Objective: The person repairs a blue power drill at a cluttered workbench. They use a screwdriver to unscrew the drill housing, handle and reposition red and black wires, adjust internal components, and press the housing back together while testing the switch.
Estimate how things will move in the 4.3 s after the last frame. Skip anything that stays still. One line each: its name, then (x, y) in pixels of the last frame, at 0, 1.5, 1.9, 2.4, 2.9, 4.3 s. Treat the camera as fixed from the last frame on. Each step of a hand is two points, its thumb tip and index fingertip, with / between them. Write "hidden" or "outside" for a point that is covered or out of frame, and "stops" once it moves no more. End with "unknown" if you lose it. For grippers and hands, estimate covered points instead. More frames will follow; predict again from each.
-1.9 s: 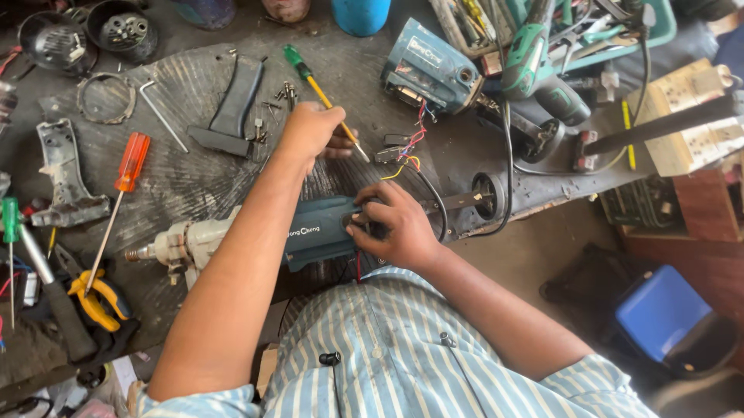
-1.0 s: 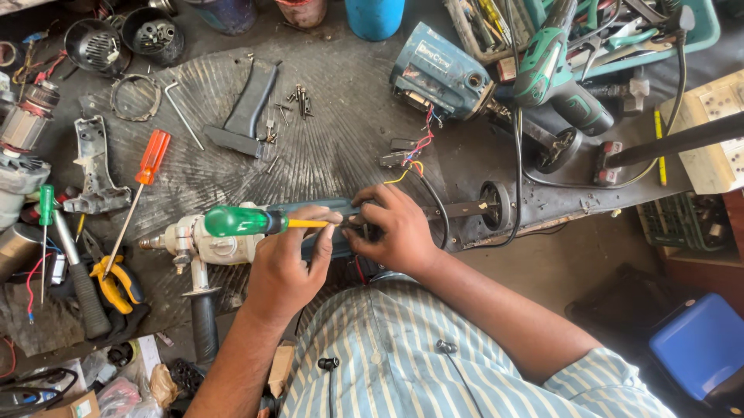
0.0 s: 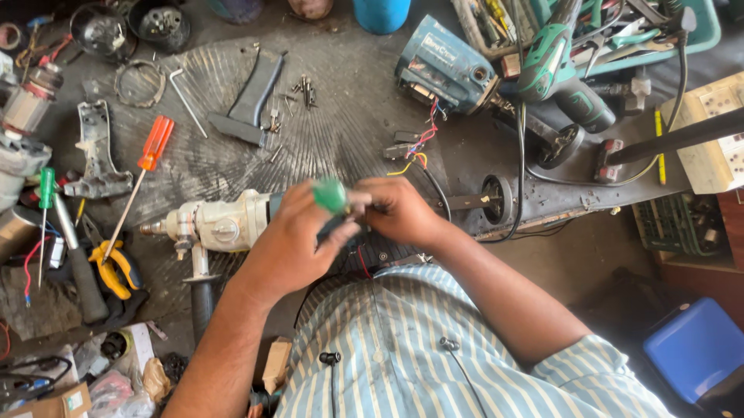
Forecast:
blue and grey power drill: (273, 217) (290, 221) (281, 221) (277, 209) (277, 226) (294, 224)
green-handled screwdriver with yellow shaft: (339, 202) (271, 181) (133, 171) (122, 160) stops
left hand: (352, 226)/(359, 204) (287, 191)/(286, 163) (104, 241)/(103, 207) (219, 290)/(204, 272) (194, 166)/(181, 173) (307, 199)/(306, 184)
right hand: (357, 216)/(344, 206) (353, 222)/(346, 199) (377, 243)/(352, 210) (377, 239)/(362, 181) (366, 238)/(378, 163) (356, 248)/(343, 244)

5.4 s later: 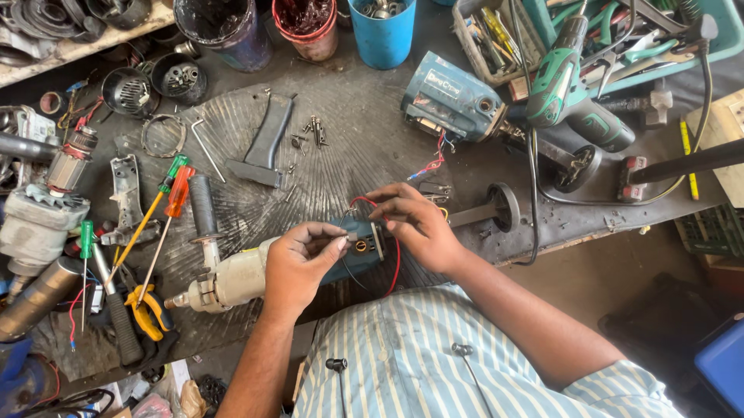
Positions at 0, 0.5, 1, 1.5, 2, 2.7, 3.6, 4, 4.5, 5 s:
blue and grey power drill: (273, 267) (275, 270) (282, 263) (291, 262) (292, 259) (290, 254) (291, 255) (289, 252) (269, 260) (294, 259)
left hand: (341, 242)/(340, 233) (345, 249)/(343, 239) (349, 254)/(344, 235) (358, 271)/(372, 231) (371, 257)/(385, 211) (358, 259)/(357, 245) (356, 271)/(360, 249) (355, 265)/(357, 247) (358, 253)/(346, 240) (300, 151)/(297, 142)
right hand: (391, 227)/(375, 218) (358, 253)/(357, 233) (372, 253)/(363, 226) (379, 283)/(360, 233) (376, 272)/(361, 224) (374, 279)/(360, 224) stops

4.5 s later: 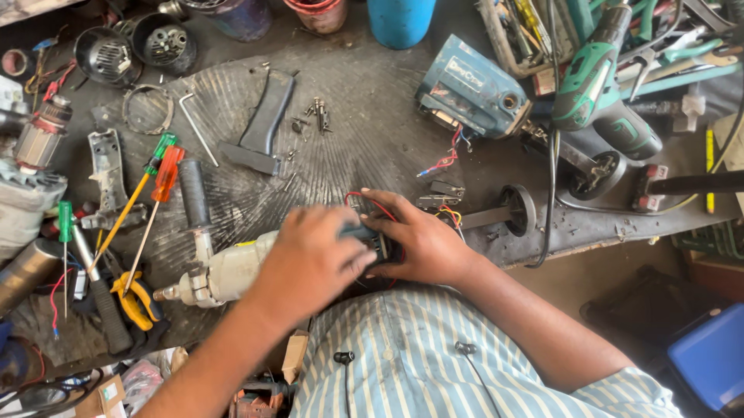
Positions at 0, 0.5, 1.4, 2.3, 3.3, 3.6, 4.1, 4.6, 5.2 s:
blue and grey power drill: (267, 258) (293, 257) (284, 257) (277, 257) (283, 259) (284, 259) (294, 244) (284, 253) (283, 261)
green-handled screwdriver with yellow shaft: (136, 193) (136, 193) (136, 193) (136, 193) (136, 193) (136, 193) (136, 193) (136, 193) (126, 176)
orange-handled screwdriver: (156, 209) (156, 209) (156, 209) (156, 209) (156, 209) (152, 210) (272, 282) (342, 275) (134, 190)
left hand: (363, 255)/(351, 241) (302, 135)/(299, 125) (361, 261)/(363, 248) (359, 271)/(362, 253) (152, 212)/(126, 198) (160, 204)/(142, 197) (284, 275)/(276, 268) (368, 270)/(349, 260) (139, 181)/(124, 178)
right hand: (378, 277)/(365, 220) (375, 280)/(364, 221) (376, 282)/(365, 223) (375, 269)/(364, 241) (367, 254)/(369, 242) (366, 255)/(370, 243) (367, 260)/(370, 246) (370, 263)/(371, 244) (365, 256)/(371, 244)

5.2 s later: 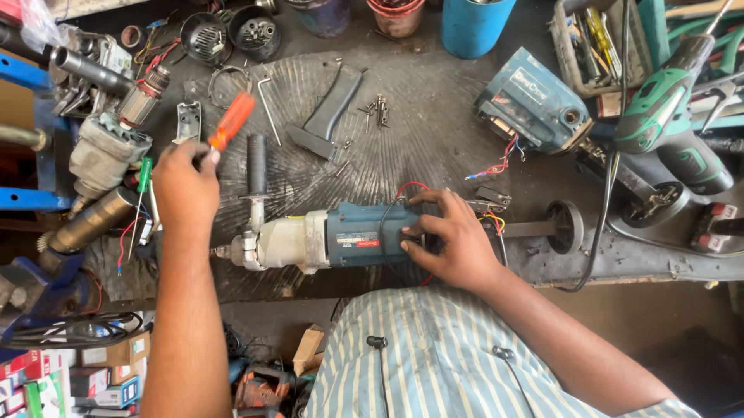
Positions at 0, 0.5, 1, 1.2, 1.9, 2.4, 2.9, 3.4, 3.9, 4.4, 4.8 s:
blue and grey power drill: (330, 239) (333, 239) (357, 232) (360, 237) (379, 254) (386, 258) (358, 238) (337, 237) (324, 240) stops
green-handled screwdriver with yellow shaft: (205, 142) (201, 129) (340, 234) (373, 240) (436, 256) (430, 247) (347, 223) (303, 259) (299, 261) (299, 263) (304, 262)
orange-handled screwdriver: (212, 156) (227, 184) stops
left hand: (218, 147)/(205, 143) (207, 129)/(199, 112) (371, 231)/(312, 201) (388, 238)/(317, 246) (419, 261)/(434, 248) (439, 262)/(466, 251) (371, 221)/(358, 182) (362, 256)/(346, 222) stops
right hand: (406, 248)/(414, 237) (405, 251)/(418, 240) (407, 251)/(419, 240) (407, 251)/(420, 240) (408, 251)/(417, 234) (409, 249)/(420, 238) (404, 249)/(412, 239) (410, 250)/(412, 239) (405, 244)/(418, 245) (423, 260)/(411, 243) (424, 257)/(423, 244)

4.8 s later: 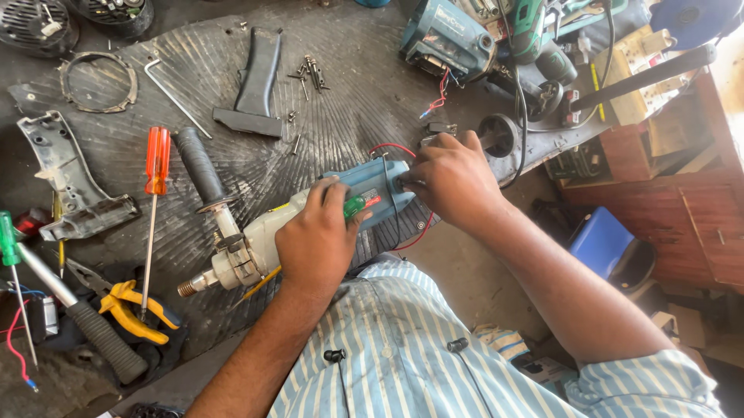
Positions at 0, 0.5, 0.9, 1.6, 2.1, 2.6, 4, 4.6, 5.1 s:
blue and grey power drill: (320, 216) (318, 216) (316, 218) (315, 220) (317, 219) (323, 208) (314, 216) (333, 207) (322, 203)
green-handled screwdriver with yellow shaft: (308, 244) (308, 245) (307, 244) (308, 244) (309, 245) (315, 236) (308, 243) (333, 213) (448, 177)
left hand: (368, 214)/(340, 188) (369, 216)/(342, 187) (370, 214)/(341, 186) (369, 216)/(341, 187) (370, 216)/(342, 187) (351, 219)/(336, 197) (362, 217)/(336, 194) (368, 198)/(331, 162) (453, 191)/(485, 155)
right hand: (416, 193)/(410, 182) (417, 193)/(404, 184) (413, 193)/(409, 180) (416, 196)/(406, 186) (412, 191)/(409, 182) (421, 196)/(398, 185) (404, 195)/(399, 185) (390, 196)/(404, 183) (392, 196)/(399, 183)

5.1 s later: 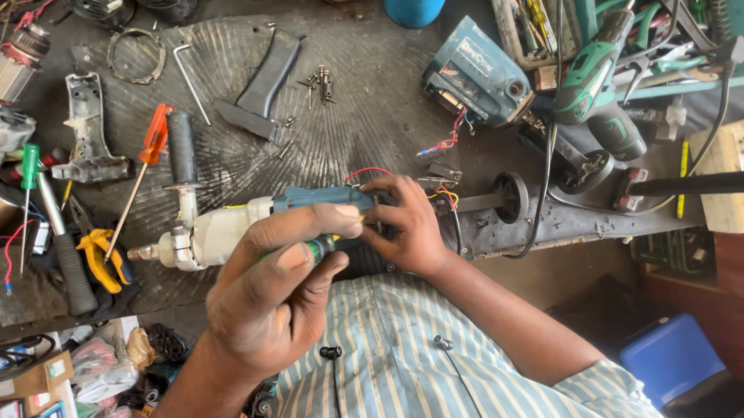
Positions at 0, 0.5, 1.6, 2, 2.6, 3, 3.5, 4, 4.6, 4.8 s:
blue and grey power drill: (279, 218) (278, 216) (277, 213) (276, 210) (299, 217) (280, 228) (280, 236) (283, 241) stops
green-handled screwdriver with yellow shaft: (322, 245) (327, 253) (366, 250) (379, 262) (269, 245) (72, 212) (73, 189) stops
left hand: (327, 263)/(312, 242) (342, 258)/(337, 245) (381, 302)/(408, 279) (411, 295)/(433, 276) (302, 232)/(299, 209) (178, 191)/(194, 158) (251, 222)/(242, 206) (261, 235)/(250, 214) stops
right hand: (361, 232)/(369, 222) (361, 234)/(367, 218) (363, 233)/(382, 220) (370, 230)/(364, 203) (364, 228)/(365, 217) (367, 232)/(375, 224) (371, 244)/(376, 238) (381, 251)/(382, 246) (377, 246)/(386, 239) (379, 248)/(382, 240)

